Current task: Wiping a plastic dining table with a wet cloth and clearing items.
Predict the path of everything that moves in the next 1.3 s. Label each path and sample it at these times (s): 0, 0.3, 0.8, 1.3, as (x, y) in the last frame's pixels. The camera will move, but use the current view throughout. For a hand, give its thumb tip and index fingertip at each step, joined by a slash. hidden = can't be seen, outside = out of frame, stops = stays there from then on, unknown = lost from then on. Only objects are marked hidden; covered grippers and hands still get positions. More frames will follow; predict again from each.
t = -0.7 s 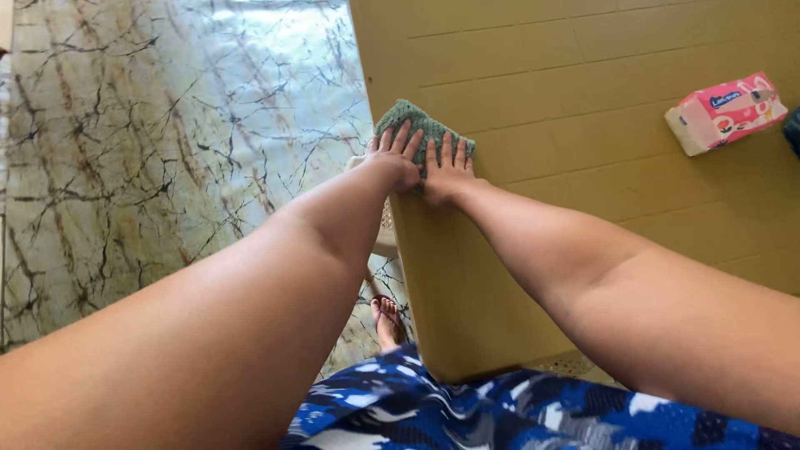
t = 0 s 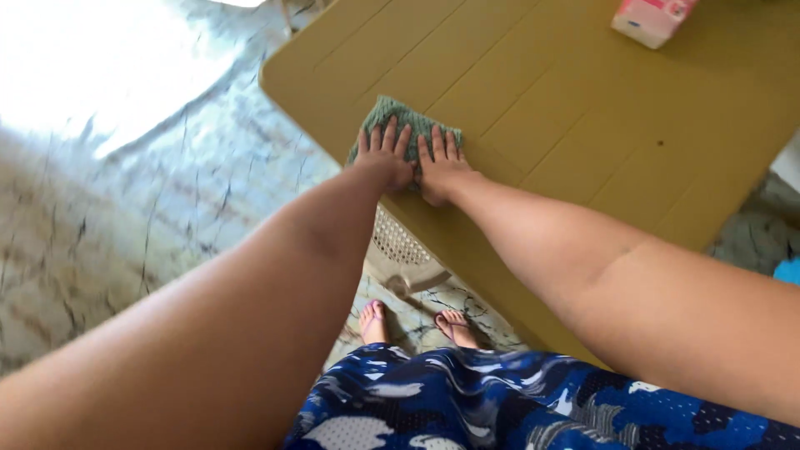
green cleaning cloth: (404, 135) (423, 144) (483, 206) (521, 257)
left hand: (417, 159)/(408, 124) (429, 174)/(428, 134) (479, 244)/(495, 205) (507, 294)/(529, 250)
right hand: (418, 178)/(424, 137) (423, 188)/(441, 151) (473, 246)/(503, 221) (506, 290)/(543, 264)

